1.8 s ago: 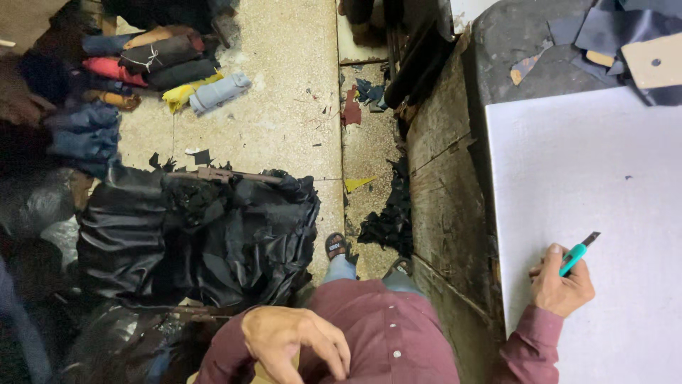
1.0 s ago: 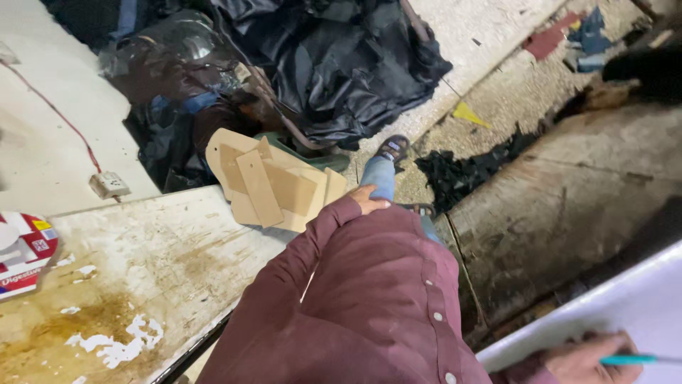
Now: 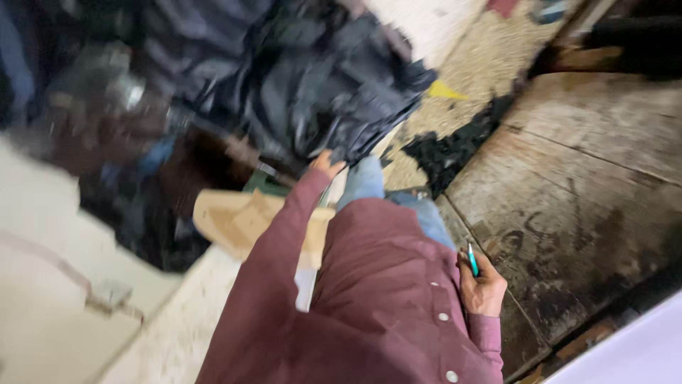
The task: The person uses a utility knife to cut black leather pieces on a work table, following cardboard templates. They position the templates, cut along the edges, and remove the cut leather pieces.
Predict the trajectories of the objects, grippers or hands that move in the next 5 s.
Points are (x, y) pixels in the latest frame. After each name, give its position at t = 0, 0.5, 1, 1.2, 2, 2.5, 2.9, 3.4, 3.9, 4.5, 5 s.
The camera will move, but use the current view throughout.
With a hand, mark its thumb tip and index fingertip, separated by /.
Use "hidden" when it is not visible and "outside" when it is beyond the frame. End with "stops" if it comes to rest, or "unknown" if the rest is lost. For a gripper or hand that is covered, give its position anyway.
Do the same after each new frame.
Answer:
teal utility knife: (472, 260) (634, 340) (644, 336) (649, 341) (637, 348) (478, 250) (486, 247) (483, 248) (495, 253) (395, 137) (517, 283)
large black leather hide: (197, 43) (197, 43) (197, 43) (197, 43) (197, 43) (197, 43) (197, 43) (197, 43) (207, 24) (203, 67) (512, 161)
left hand: (356, 155)/(335, 135) (123, 56)/(91, 59) (94, 101)/(113, 127) (138, 135)/(128, 151) (358, 177)/(343, 163) (376, 253)/(366, 250) (381, 253)/(372, 254) (307, 153)/(294, 155) (197, 51)/(235, 57) (229, 92)/(218, 71) (504, 102)/(533, 42)
right hand: (465, 258)/(468, 252) (626, 325)/(619, 329) (645, 331)/(634, 334) (651, 335)/(640, 339) (639, 328)/(634, 327) (463, 245)/(467, 241) (470, 243)/(470, 241) (467, 240)/(469, 234) (474, 242)/(485, 240) (351, 170)/(403, 64) (508, 283)/(527, 261)

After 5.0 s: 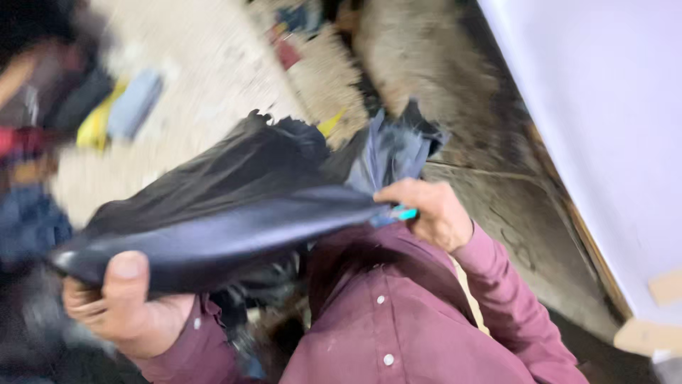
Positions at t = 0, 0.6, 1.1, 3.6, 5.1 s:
teal utility knife: (401, 214) (540, 191) (634, 176) hidden (600, 296)
large black leather hide: (245, 219) outside outside outside (643, 64)
left hand: (134, 268)/(123, 234) outside (673, 256)/outside outside outside
right hand: (399, 220)/(382, 200) outside (616, 168)/(668, 172) (614, 326)/(627, 319) (594, 292)/(626, 302)

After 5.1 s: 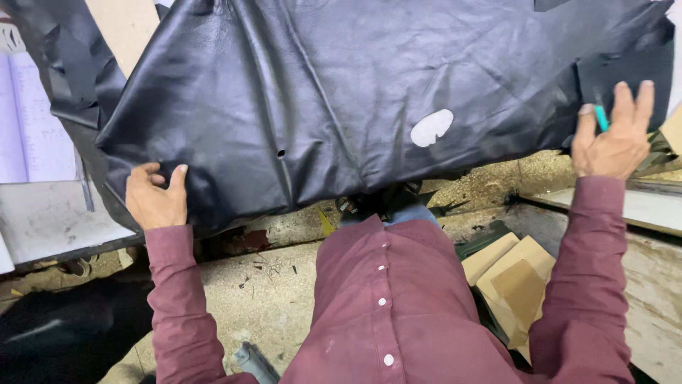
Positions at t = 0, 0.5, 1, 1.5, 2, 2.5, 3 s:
teal utility knife: (601, 117) (552, 104) (504, 91) (456, 78) (581, 32) (558, 81) (560, 98)
large black leather hide: (373, 91) (353, 95) (327, 109) (341, 86) stops
left hand: (185, 168)/(145, 164) (136, 151)/(128, 163) (86, 184)/(77, 198) (327, 107)/(274, 67) (556, 39)/outside (332, 62)/(280, 17) (305, 110)/(242, 82)

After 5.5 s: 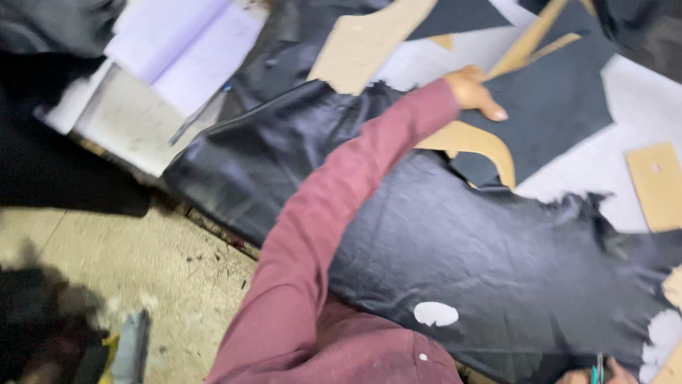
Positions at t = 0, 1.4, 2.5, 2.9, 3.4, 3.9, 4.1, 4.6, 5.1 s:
teal utility knife: (597, 372) (572, 382) (658, 282) (671, 294) outside outside outside outside outside
large black leather hide: (426, 245) (426, 245) (417, 242) (413, 241) (427, 227) (440, 230) stops
dark cut leather pieces stacked with cardboard template: (538, 112) outside stops
left hand: (501, 118)/(497, 99) (524, 105)/(518, 51) (296, 111)/(285, 98) (330, 103)/(325, 92) (327, 62)/(322, 55) (350, 108)/(340, 68) (427, 214)/(423, 159) outside/(656, 370) (502, 206)/(485, 164)
right hand: (595, 365)/(603, 351) (581, 381)/(585, 378) (624, 273)/(625, 275) (624, 243)/(612, 239) (625, 226)/(627, 220) (676, 320)/outside outside outside outside

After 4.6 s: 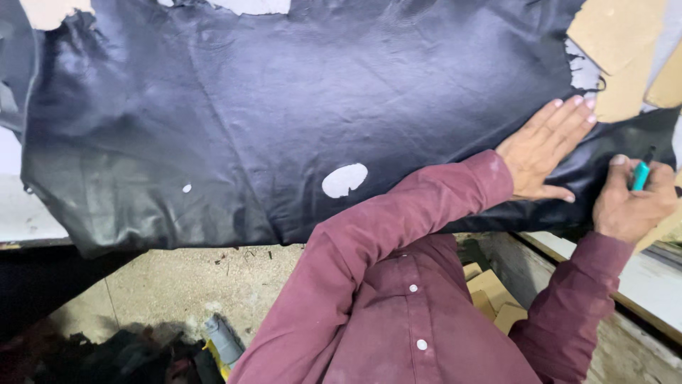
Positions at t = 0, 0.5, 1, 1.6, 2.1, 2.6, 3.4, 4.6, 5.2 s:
teal utility knife: (641, 174) (576, 197) (551, 180) (538, 189) (527, 191) (517, 196) outside (595, 136) (631, 116)
left hand: (566, 196)/(585, 115) (343, 51)/(307, 14) (202, 93)/(133, 64) (258, 269)/(219, 227) unknown
right hand: (619, 173)/(625, 178) (570, 192)/(587, 177) (549, 179)/(562, 177) (543, 192)/(556, 174) (529, 191)/(541, 176) (522, 184)/(538, 165) outside (579, 115)/(604, 88) (592, 101)/(604, 73)

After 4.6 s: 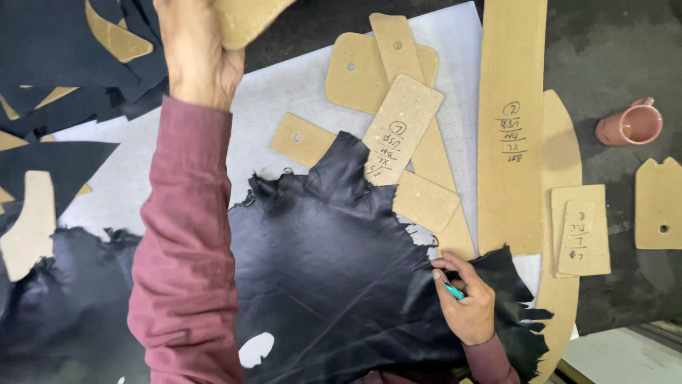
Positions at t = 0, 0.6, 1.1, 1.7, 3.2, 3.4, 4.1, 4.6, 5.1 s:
teal utility knife: (453, 290) (463, 278) (424, 256) (427, 326) (435, 364) (443, 360) (416, 352) (423, 340) (431, 329)
large curved cardboard template: (254, 15) (102, 258) (237, 279) (265, 278) (282, 278) (286, 277) (277, 279) (362, 322) (311, 289)
left hand: (212, 5)/outside outside/(40, 383) outside (153, 364)/(126, 358) (179, 383)/(154, 368) outside/(153, 369) (183, 377)/(141, 365) outside outside
right hand: (437, 272)/(446, 250) (429, 271)/(435, 244) (390, 253)/(396, 254) (400, 320)/(417, 312) (425, 349)/(423, 338) (432, 347)/(429, 334) (408, 340)/(410, 327) (413, 335)/(418, 322) (425, 339)/(428, 323)

